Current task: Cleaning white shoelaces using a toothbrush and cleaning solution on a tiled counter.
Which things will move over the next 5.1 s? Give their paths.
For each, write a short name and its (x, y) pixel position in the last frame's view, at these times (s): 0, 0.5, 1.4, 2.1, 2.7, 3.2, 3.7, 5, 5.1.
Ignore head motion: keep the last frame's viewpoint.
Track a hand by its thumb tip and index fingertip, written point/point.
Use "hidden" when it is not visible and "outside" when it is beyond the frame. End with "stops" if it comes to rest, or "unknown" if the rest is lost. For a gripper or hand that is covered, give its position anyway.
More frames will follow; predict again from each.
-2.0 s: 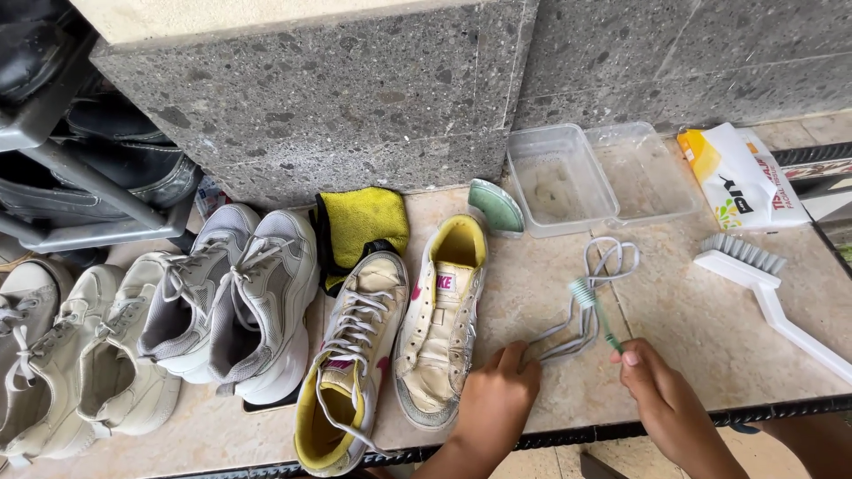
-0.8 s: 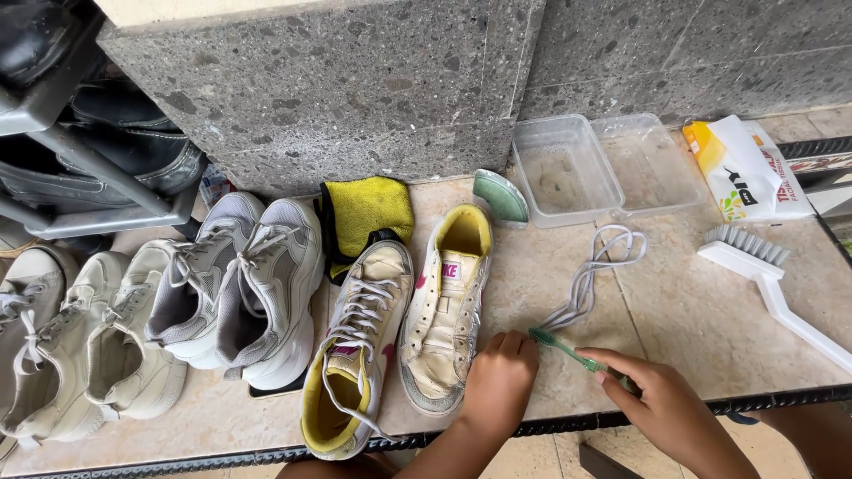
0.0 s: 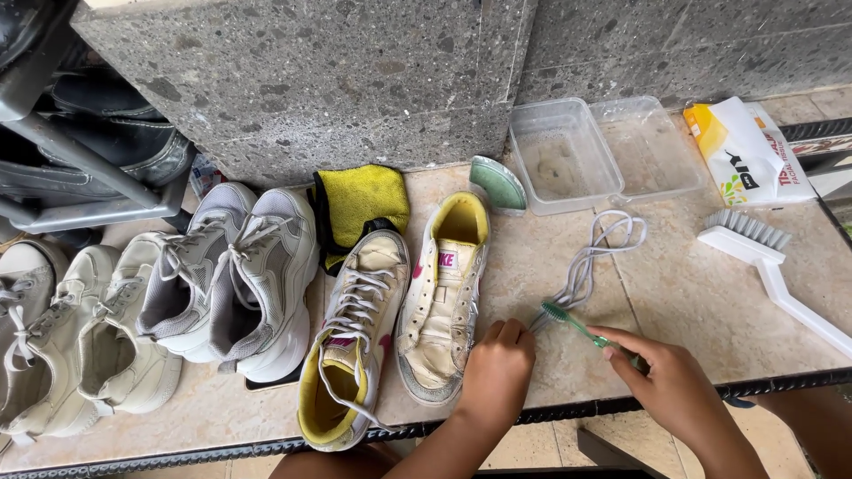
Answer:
green toothbrush: (599, 341) (593, 344) (576, 351) (603, 326) (612, 324) (588, 347) (590, 339) (582, 349) (593, 335)
right hand: (612, 357)/(588, 330) (605, 366)/(582, 329) (590, 372)/(568, 344) (624, 357)/(606, 325) (628, 352)/(613, 319) (603, 371)/(585, 343) (607, 370)/(590, 339) (598, 371)/(580, 346) (609, 361)/(595, 332)

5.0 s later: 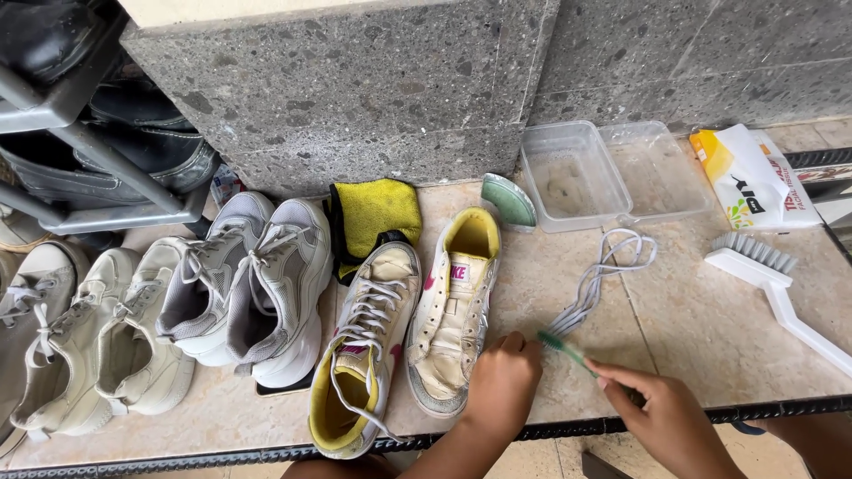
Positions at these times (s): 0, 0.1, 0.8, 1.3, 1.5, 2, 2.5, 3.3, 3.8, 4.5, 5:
green toothbrush: (588, 365) (599, 351) (593, 357) (613, 332) (608, 324) (539, 227) (538, 220) (571, 234) (630, 326) (629, 288) (657, 307)
white shoelace: (591, 282) (591, 282) (583, 283) (581, 287) (581, 285) (564, 312) (564, 308) (566, 307) (578, 292) (578, 295) (600, 317)
left hand: (517, 362)/(530, 357) (511, 369)/(523, 366) (521, 370)/(529, 368) (520, 381)/(530, 377) (522, 384)/(528, 380) (524, 382)/(534, 375) (523, 388)/(535, 374) (525, 390)/(536, 376) (533, 393)/(542, 384) (530, 385)/(537, 388) (542, 412)/(538, 412)
right hand: (604, 387)/(585, 362) (615, 377)/(601, 348) (610, 380)/(589, 359) (629, 351)/(612, 333) (622, 344)/(607, 323) (554, 251)/(538, 223) (553, 244)/(538, 217) (579, 264)/(580, 237) (645, 343)/(636, 342) (640, 310)/(636, 299) (674, 333)/(665, 316)

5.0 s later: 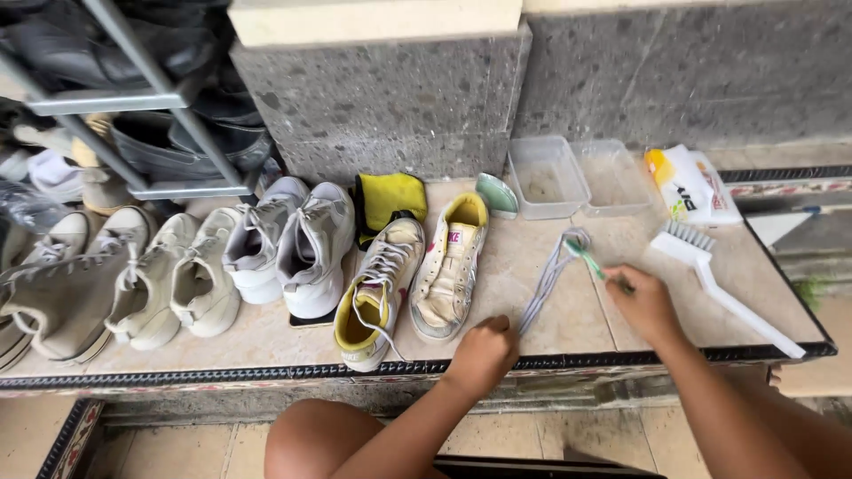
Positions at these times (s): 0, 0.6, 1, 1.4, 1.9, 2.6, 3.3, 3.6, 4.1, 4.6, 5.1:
green toothbrush: (596, 269) (570, 332) (544, 354) (542, 352) (533, 357) (543, 357) (536, 363) (549, 356) (572, 325) (564, 336) (607, 276)
white shoelace: (551, 273) (530, 292) (539, 296) (544, 301) (541, 304) (539, 304) (540, 303) (541, 302) (541, 305) (543, 307) (548, 310)
left hand: (510, 347)/(507, 348) (487, 357)/(484, 355) (486, 365)/(489, 354) (492, 352)/(489, 354) (493, 354)/(488, 347) (488, 347)/(485, 353) (490, 348)/(481, 339) (491, 348)/(481, 338) (490, 350)/(484, 344) (489, 345)/(485, 344) (488, 348)/(486, 352)
right hand: (609, 287)/(603, 276) (581, 362)/(574, 339) (562, 372)/(546, 351) (554, 368)/(543, 350) (545, 376)/(535, 357) (546, 379)/(537, 362) (549, 386)/(540, 371) (558, 375)/(549, 361) (579, 345)/(570, 330) (575, 360)/(562, 352) (616, 285)/(604, 274)

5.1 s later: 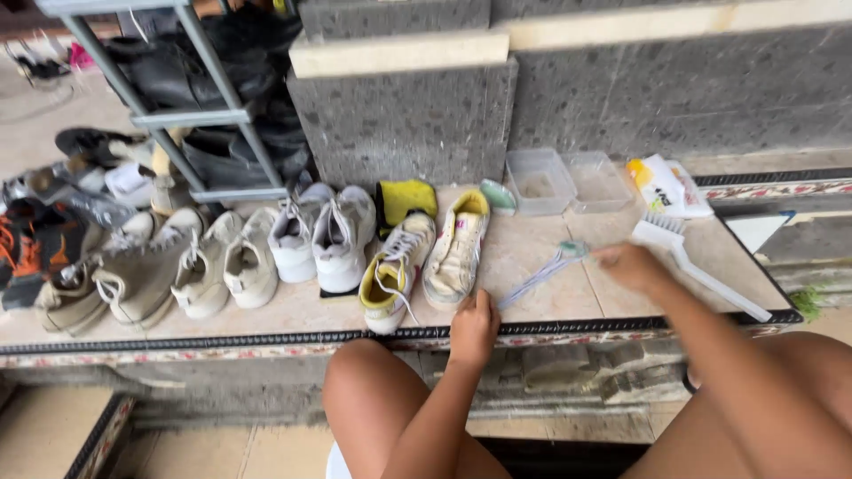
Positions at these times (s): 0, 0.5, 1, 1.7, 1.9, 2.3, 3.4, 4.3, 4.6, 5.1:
green toothbrush: (595, 253) (572, 265) (582, 263) (569, 272) (599, 248) (600, 233) (538, 290) (583, 241) (543, 292) (577, 256)
white shoelace: (542, 274) (550, 264) (549, 252) (546, 252) (545, 254) (545, 255) (542, 249) (541, 256) (544, 251) (538, 255)
left hand: (488, 308)/(486, 310) (495, 299)/(498, 300) (505, 298)/(502, 299) (502, 308)/(502, 306) stops
right hand: (602, 260)/(593, 252) (597, 274)/(569, 266) (613, 276)/(581, 262) (590, 281)/(567, 273) (624, 260)/(597, 247) (623, 249)/(600, 232) (571, 303)/(536, 286) (608, 260)/(582, 241) (585, 300)/(540, 291) (603, 268)/(576, 257)

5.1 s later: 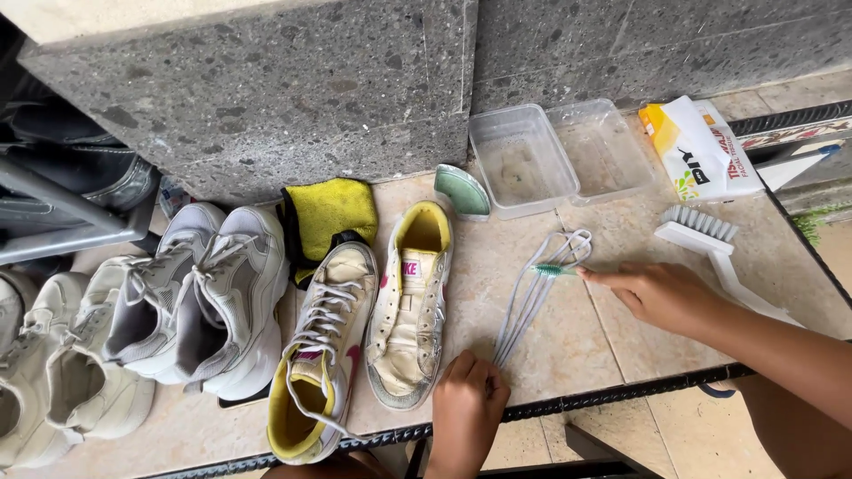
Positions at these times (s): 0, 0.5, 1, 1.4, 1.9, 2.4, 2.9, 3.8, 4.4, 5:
green toothbrush: (583, 271) (588, 258) (602, 247) (607, 234) (629, 241) (531, 225) (484, 208) (497, 184) (590, 320) (560, 315)
white shoelace: (532, 293) (539, 289) (542, 292) (548, 293) (550, 299) (542, 307) (536, 313) (541, 306) (550, 296) (539, 302)
left hand: (490, 377)/(490, 383) (491, 376)/(490, 384) (490, 379)/(490, 383) (490, 379)/(490, 385) (487, 385)/(487, 390) (489, 382)/(490, 388) (492, 382)/(491, 383) (489, 386)/(490, 388) (494, 373)/(493, 370) (515, 382)/(490, 354)
right hand: (620, 291)/(583, 273) (618, 281)/(582, 257) (627, 265)/(595, 249) (638, 260)/(604, 232) (662, 260)/(625, 240) (556, 251)/(520, 218) (519, 234)/(482, 198) (541, 217)/(493, 182) (612, 329)/(597, 326) (562, 311)/(574, 321)

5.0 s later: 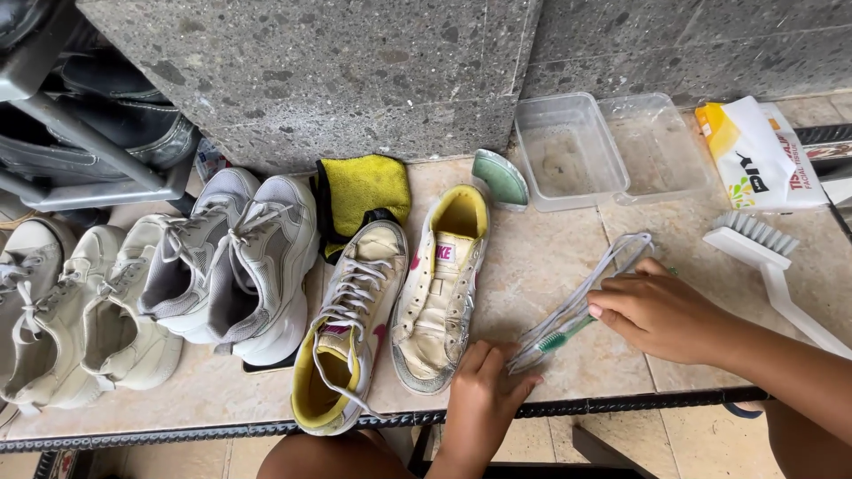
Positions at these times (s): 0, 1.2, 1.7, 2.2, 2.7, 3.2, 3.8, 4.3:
green toothbrush: (592, 317) (585, 322) (589, 322) (579, 340) (574, 355) (570, 350) (602, 335) (600, 340)
white shoelace: (575, 301) (578, 295) (580, 295) (577, 294) (577, 296) (578, 293) (590, 283) (594, 280)
left hand: (541, 380)/(517, 348) (521, 368)/(520, 367) (516, 368)/(515, 367) (511, 371)/(509, 376) (511, 373)/(510, 373) (513, 367)/(511, 367) (526, 346)/(528, 344) (537, 349)/(529, 341)
right hand: (595, 313)/(607, 324) (576, 299)/(623, 338) (581, 299)/(633, 335) (593, 354)/(573, 332) (601, 369)/(554, 349) (594, 371)/(552, 343) (625, 356)/(590, 318) (622, 357)/(589, 320)

